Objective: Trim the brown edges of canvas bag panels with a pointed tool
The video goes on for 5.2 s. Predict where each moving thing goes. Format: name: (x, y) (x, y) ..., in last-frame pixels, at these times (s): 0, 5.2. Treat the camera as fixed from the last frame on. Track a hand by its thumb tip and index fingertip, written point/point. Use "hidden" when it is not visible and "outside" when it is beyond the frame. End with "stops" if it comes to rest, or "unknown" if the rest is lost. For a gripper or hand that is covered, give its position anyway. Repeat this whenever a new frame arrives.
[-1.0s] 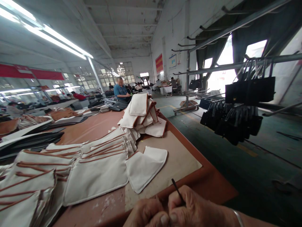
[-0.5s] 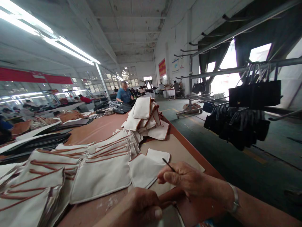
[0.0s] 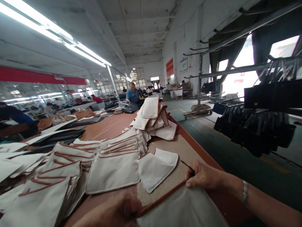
thin dark pointed tool: (188, 166) (185, 187)
cream canvas panel with brown edge: (182, 209) (160, 121)
cream canvas panel with brown edge: (157, 168) (167, 186)
right hand: (188, 189)/(190, 184) (177, 204)/(178, 201)

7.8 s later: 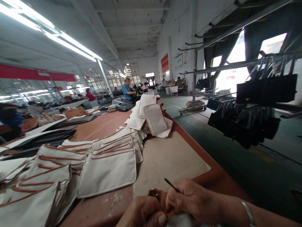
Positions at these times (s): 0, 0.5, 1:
thin dark pointed tool: (173, 186) (180, 187) (181, 181)
cream canvas panel with brown edge: (176, 220) (167, 219) (174, 218)
right hand: (169, 198)/(175, 213) (172, 216)/(179, 220) (180, 200)/(183, 199)

